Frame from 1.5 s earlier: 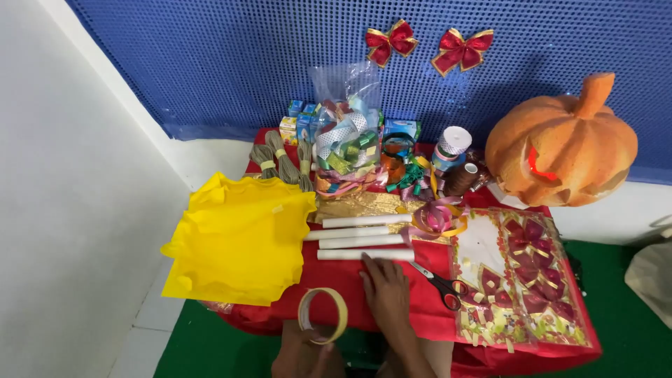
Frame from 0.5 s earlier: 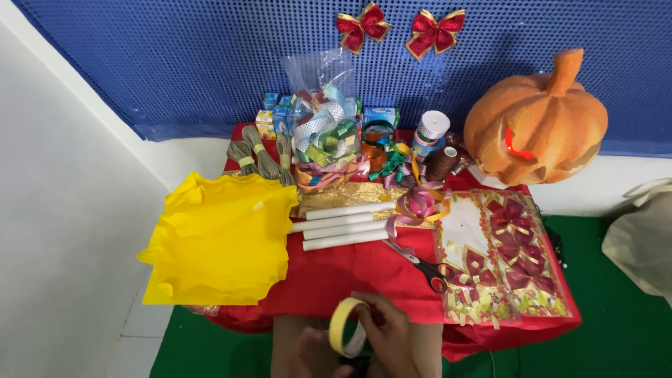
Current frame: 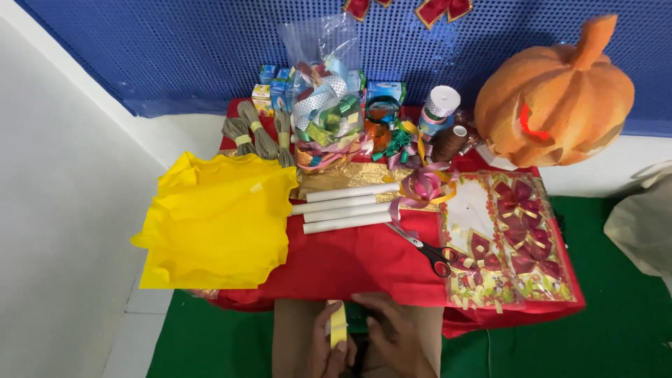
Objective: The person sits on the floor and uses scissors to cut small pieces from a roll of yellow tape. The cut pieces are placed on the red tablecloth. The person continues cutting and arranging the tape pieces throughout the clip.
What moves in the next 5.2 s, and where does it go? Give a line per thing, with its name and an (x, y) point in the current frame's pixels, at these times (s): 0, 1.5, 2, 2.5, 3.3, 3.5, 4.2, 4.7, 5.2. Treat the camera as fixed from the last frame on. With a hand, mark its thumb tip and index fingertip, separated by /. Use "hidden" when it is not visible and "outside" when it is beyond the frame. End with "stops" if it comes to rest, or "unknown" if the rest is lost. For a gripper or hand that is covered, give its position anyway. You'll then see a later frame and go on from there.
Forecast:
roll of yellow tape: (337, 324) (335, 341) (333, 359) (332, 354) (323, 344) stops
black-handled scissors: (426, 250) (426, 250) (426, 250) (424, 247) (380, 353) (375, 351) stops
left hand: (342, 338)/(340, 303) (343, 338)/(348, 337) (337, 340)/(345, 348) (336, 336)/(340, 353) (330, 324)/(335, 345) (330, 325)/(335, 344) (332, 326)/(340, 341) stops
right hand: (365, 317)/(354, 301) (348, 332)/(348, 334) (407, 297)/(401, 274) (441, 268)/(437, 246) outside/(377, 352) outside/(369, 356) (382, 374)/(373, 364) (382, 373)/(385, 367) (384, 372)/(362, 354)

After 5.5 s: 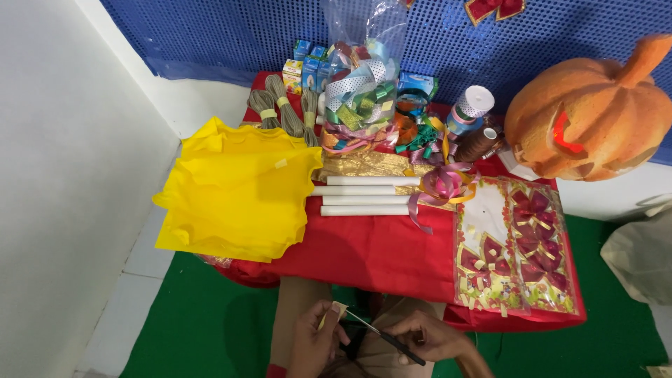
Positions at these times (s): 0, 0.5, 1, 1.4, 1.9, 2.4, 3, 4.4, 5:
roll of yellow tape: (330, 319) (332, 320) (333, 320) (333, 320) (332, 320) (332, 321) (298, 307) (283, 288) (277, 287)
black-handled scissors: (385, 336) (384, 335) (383, 334) (383, 333) (381, 333) (383, 334) (382, 337) (364, 346) (371, 346)
small piece of yellow tape: hidden hidden hidden hidden hidden hidden (341, 313) (302, 273) (297, 273)
left hand: (337, 304)/(346, 318) (340, 305)/(349, 320) (341, 306)/(349, 321) (341, 305)/(350, 320) (340, 305)/(350, 321) (342, 306)/(350, 321) (316, 306)/(306, 287) (299, 272)/(286, 281) (295, 272)/(283, 279)
right hand: (394, 359)/(374, 344) (393, 359)/(370, 337) (392, 359)/(370, 339) (392, 359)/(371, 338) (391, 359)/(371, 339) (392, 358)/(377, 345) (403, 352)/(378, 348) (384, 366)/(366, 343) (380, 372)/(372, 344)

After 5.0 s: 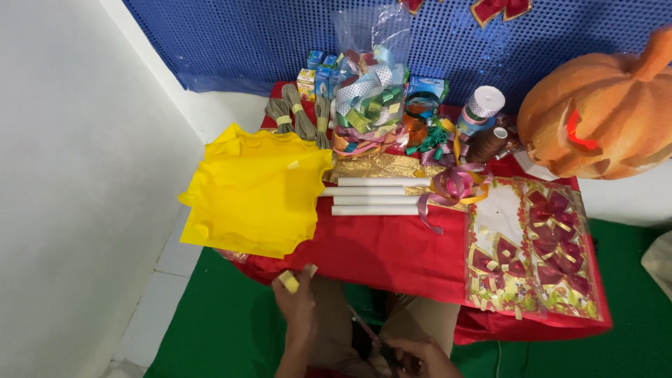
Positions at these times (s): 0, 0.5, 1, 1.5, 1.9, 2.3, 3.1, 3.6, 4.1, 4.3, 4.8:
roll of yellow tape: (289, 282) (359, 341) (358, 338) (362, 333) (348, 326) (348, 326) (346, 326) (344, 328) (316, 308) (321, 310) (303, 302)
black-handled scissors: (378, 342) (385, 301) (375, 305) (386, 299) (396, 338) (391, 341) (387, 338) (386, 339) (386, 346) (385, 346) (371, 287)
small piece of yellow tape: hidden hidden hidden hidden hidden hidden hidden hidden (344, 325) (341, 325) (322, 287)
left hand: (306, 269)/(294, 275) (359, 344)/(373, 325) (361, 342)/(370, 331) (365, 326)/(374, 338) (350, 310)/(361, 327) (351, 311)/(364, 323) (349, 311)/(363, 323) (348, 314)/(362, 327) (338, 316)/(337, 305) (342, 322)/(341, 311) (314, 289)/(308, 284)
right hand: (388, 370)/(381, 342) (367, 321)/(374, 303) (366, 324)/(366, 312) (378, 324)/(379, 306) (402, 369)/(388, 339) (394, 370)/(387, 355) (390, 363)/(374, 344) (390, 362)/(377, 350) (409, 359)/(384, 335) (406, 356)/(381, 331) (373, 310)/(375, 291)

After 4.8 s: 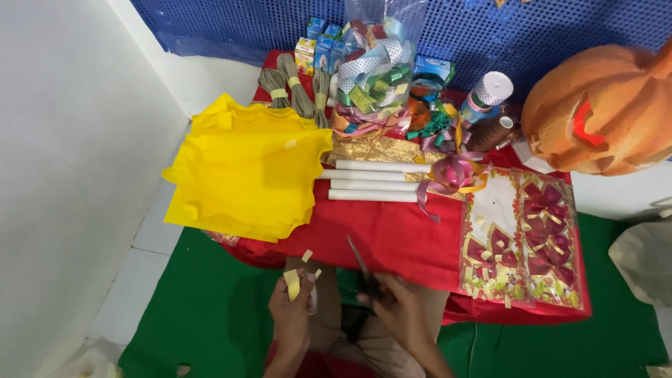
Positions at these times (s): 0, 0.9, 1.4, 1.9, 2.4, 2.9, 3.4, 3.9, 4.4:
roll of yellow tape: (297, 289) (297, 282) (343, 311) stops
black-handled scissors: (368, 275) (320, 238) (397, 306) (392, 317) (390, 313) stops
small piece of yellow tape: (317, 274) (317, 259) stops
left hand: (309, 276)/(303, 270) (305, 267)/(302, 264) (344, 293)/(357, 290) (349, 297)/(363, 294) (350, 300)/(364, 294) (349, 295)/(364, 293) (346, 291)/(362, 294) stops
right hand: (369, 298)/(371, 279) (330, 257)/(333, 238) (402, 338)/(396, 312) (400, 345)/(391, 328) (400, 343)/(386, 324) stops

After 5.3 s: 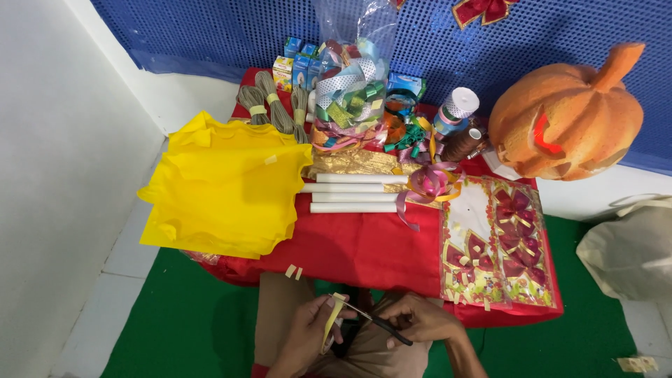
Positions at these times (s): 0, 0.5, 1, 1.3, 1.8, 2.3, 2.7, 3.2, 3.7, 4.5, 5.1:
roll of yellow tape: (331, 324) (331, 322) (323, 314) (313, 311) (332, 320) (337, 321) (340, 312) (339, 312) (332, 311) (334, 294) (333, 292)
black-handled scissors: (376, 320) (377, 319) (380, 327) (389, 300) (367, 288) (353, 288) (348, 280) (360, 263) (385, 303) (381, 283) (380, 280)
left hand: (333, 297)/(349, 300) (335, 296)/(350, 300) (325, 285)/(341, 301) (311, 296)/(328, 303) (333, 327)/(345, 293) (340, 326)/(345, 289) (344, 308)/(351, 298) (343, 292)/(353, 301) (333, 287)/(350, 294) (336, 268)/(351, 278) (334, 266)/(351, 276)
right hand: (386, 346)/(372, 333) (384, 344)/(373, 332) (386, 348)/(375, 337) (384, 327)/(381, 305) (344, 304)/(352, 294) (341, 304)/(345, 296) (345, 298)/(346, 291) (360, 289)/(355, 270) (401, 331)/(379, 314) (395, 306)/(375, 294) (393, 304)/(372, 289)

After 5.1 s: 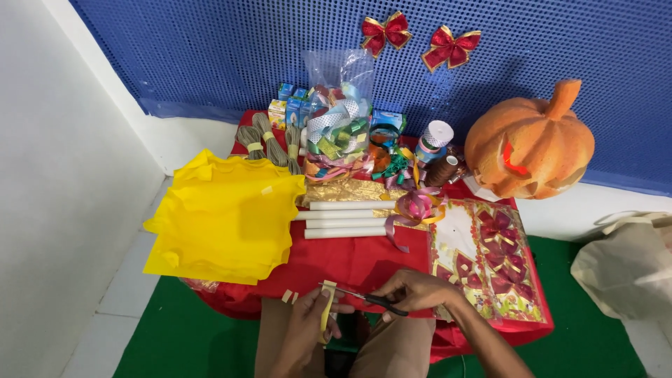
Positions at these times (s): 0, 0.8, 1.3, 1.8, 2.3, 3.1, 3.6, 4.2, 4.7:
roll of yellow tape: (327, 313) (315, 311) (299, 308) (296, 321) (300, 331) (323, 358) (328, 346) (332, 337) (337, 341)
black-handled scissors: (371, 298) (375, 295) (370, 305) (343, 273) (321, 281) (292, 281) (331, 298) (335, 291) (340, 290)
small piece of yellow tape: hidden (331, 281) (324, 302) (318, 303) (315, 307) (302, 296) stops
left hand: (327, 287)/(344, 296) (316, 287)/(331, 294) (321, 298)/(318, 306) (310, 302)/(313, 305) (308, 311)/(315, 312) (330, 345)/(339, 333) (329, 342)/(337, 317) (336, 332)/(337, 309) (339, 321)/(351, 326)
right hand: (384, 320)/(364, 308) (391, 309)/(370, 292) (391, 307)/(370, 294) (329, 298)/(332, 286) (319, 299)/(316, 289) (312, 286)/(303, 284) (335, 317)/(330, 303) (333, 316)/(334, 307) (339, 313)/(341, 305)

